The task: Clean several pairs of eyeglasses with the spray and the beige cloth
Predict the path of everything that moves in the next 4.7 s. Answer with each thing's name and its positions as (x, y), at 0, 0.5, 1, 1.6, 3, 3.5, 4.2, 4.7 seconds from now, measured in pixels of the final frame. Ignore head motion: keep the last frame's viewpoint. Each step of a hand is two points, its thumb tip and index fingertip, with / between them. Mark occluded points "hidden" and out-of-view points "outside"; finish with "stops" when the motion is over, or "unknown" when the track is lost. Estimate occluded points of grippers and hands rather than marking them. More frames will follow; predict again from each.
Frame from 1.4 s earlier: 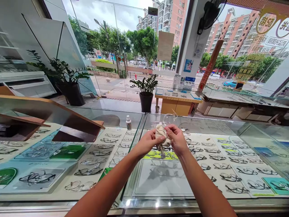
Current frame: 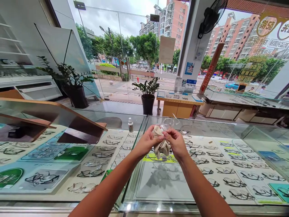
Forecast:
clear-framed eyeglasses: (166, 128) (174, 127) (174, 126) (163, 128) (165, 121) (176, 98) stops
beige cleaning cloth: (160, 143) (157, 135) hidden hidden hidden hidden hidden hidden
left hand: (165, 136)/(161, 130) (156, 126)/(155, 125) (139, 120)/(141, 127) (149, 131)/(149, 125) (159, 128)/(152, 115) (168, 104)/(159, 87) (167, 107)/(153, 90) (169, 105)/(153, 92)
right hand: (164, 133)/(165, 135) (174, 127)/(174, 127) (176, 127)/(175, 127) (174, 127)/(172, 127) (172, 132)/(180, 116) (188, 109)/(197, 93) (184, 110)/(192, 93) (186, 109)/(197, 95)

